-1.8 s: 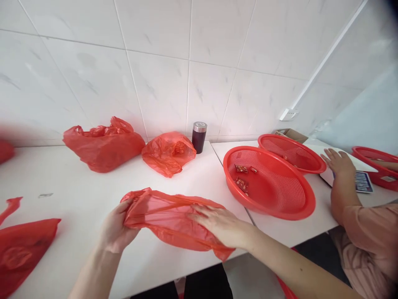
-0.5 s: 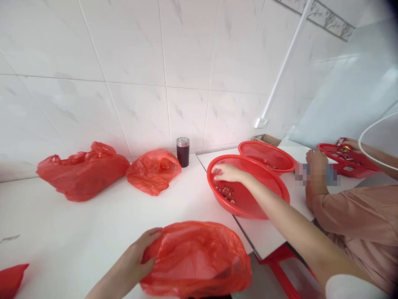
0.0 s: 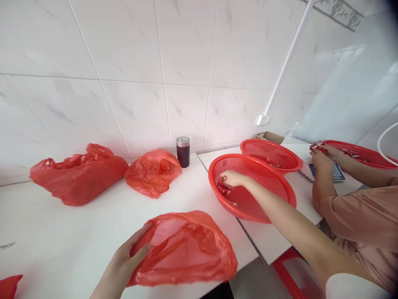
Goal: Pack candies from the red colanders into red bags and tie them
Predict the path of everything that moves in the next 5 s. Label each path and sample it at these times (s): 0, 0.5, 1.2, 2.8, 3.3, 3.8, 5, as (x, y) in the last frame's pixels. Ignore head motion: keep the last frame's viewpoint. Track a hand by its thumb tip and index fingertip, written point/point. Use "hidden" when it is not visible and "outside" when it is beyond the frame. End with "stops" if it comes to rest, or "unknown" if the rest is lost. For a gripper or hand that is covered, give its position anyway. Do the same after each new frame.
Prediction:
red plastic bag: (183, 249) (190, 239) (190, 236) hidden hidden (181, 227) (166, 241)
red plastic colander: (251, 188) (251, 188) (251, 188) (251, 188) (251, 188) (251, 188) (252, 198)
handful of red wrapped candies: (224, 186) (222, 184) (224, 176) (186, 218) (186, 218) (186, 218) (172, 242)
handful of red wrapped candies: (233, 177) (233, 177) hidden (229, 177) (225, 177) (220, 176) (180, 224)
left hand: (153, 235)/(153, 222) (161, 232)/(158, 219) (163, 237)/(157, 220) unknown
right hand: (225, 185)/(222, 184) (219, 191)/(220, 187) (220, 184)/(224, 184) (228, 180)/(229, 177) unknown

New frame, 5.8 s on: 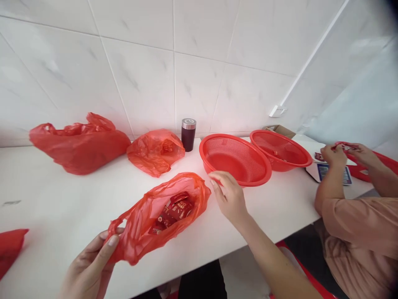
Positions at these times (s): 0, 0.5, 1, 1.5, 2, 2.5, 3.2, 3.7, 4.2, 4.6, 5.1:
red plastic bag: (162, 218) (161, 222) (156, 221) (156, 209) (137, 207) (142, 225) (149, 203) (149, 218) (156, 210) (157, 209) (160, 201)
left hand: (121, 234)/(123, 228) (131, 234)/(121, 212) (115, 241)/(120, 233) (75, 185)/(85, 181) (76, 164)/(86, 146) (170, 171)/(175, 174) (149, 189)/(161, 192) (143, 188)/(158, 183) (118, 215)/(128, 216) (134, 201)/(141, 198) (145, 192)/(142, 192)
right hand: (214, 183)/(206, 175) (180, 201)/(172, 199) (201, 194)/(194, 188) (221, 161)/(212, 159) (206, 156)/(201, 149) (116, 151)/(119, 142) (160, 162)/(152, 162) (165, 174)/(168, 183) unknown

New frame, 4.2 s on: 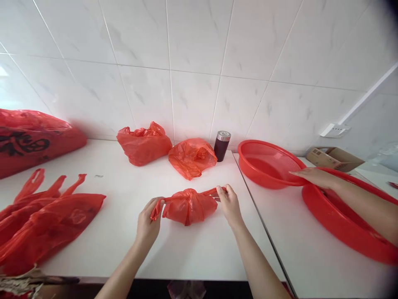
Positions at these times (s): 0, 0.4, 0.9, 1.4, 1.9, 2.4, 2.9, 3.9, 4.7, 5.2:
red plastic bag: (189, 207) (188, 206) (190, 200) (190, 200) (189, 200) (150, 216) (60, 233) (76, 213) stops
bunch of crumpled red plastic bags: (192, 157) (192, 157) (192, 157) (192, 157) (192, 157) (192, 157) (192, 157) (193, 157) (199, 192) (200, 172)
red plastic bag: hidden hidden hidden hidden hidden hidden hidden hidden (190, 209) (179, 173)
left hand: (162, 201)/(168, 205) (171, 194)/(177, 193) (178, 189)/(176, 189) (171, 190)/(174, 191) (165, 186)/(165, 178) (164, 195)/(149, 197) (70, 206)/(53, 203) (179, 187)/(177, 174) (190, 184)/(192, 188) (161, 156)/(159, 154)

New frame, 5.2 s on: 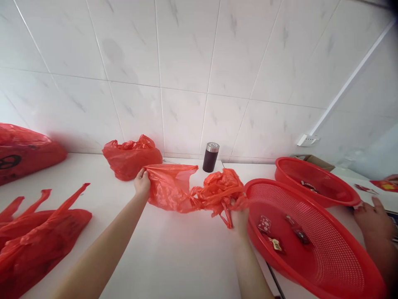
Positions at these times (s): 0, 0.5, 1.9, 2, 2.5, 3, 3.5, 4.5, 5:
bunch of crumpled red plastic bags: (191, 185) (191, 165) (163, 182) stops
red plastic bag: (169, 187) (181, 223) (174, 168) (179, 139) (180, 164) stops
red plastic bag: hidden hidden (245, 164) (246, 170) (220, 179) (189, 212) (173, 225) (188, 240) (192, 271)
handful of red and gold wrapped candies: (278, 233) (278, 233) (278, 233) (278, 233) (278, 233) (278, 233) (278, 233) (278, 233) (269, 227)
left hand: (151, 169)/(149, 167) (164, 203)/(175, 192) (148, 149)/(153, 147) (159, 142)/(158, 128) (178, 172)/(180, 164) (160, 190)/(157, 199) (158, 205)/(164, 196) (155, 235)/(171, 224) (164, 240)/(173, 218)

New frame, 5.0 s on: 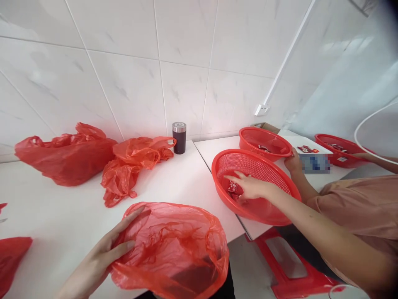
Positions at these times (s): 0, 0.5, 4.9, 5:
red plastic bag: (171, 249) (176, 243) (136, 217) (136, 216)
handful of red and gold wrapped candies: (236, 189) (223, 180) hidden hidden
left hand: (134, 235)/(143, 210) (141, 231)/(146, 211) unknown
right hand: (240, 201)/(225, 179) (212, 179)/(212, 175) (150, 146)/(146, 138) (138, 151)/(133, 138)

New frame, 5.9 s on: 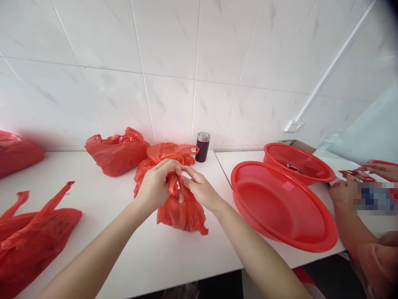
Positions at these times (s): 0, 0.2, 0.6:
red plastic bag: (182, 210) (172, 223) (180, 202)
left hand: (170, 180)/(179, 177) (174, 189)/(185, 181) (146, 207)/(155, 205)
right hand: (181, 175)/(174, 173) (186, 177)/(189, 186) (199, 179)/(200, 186)

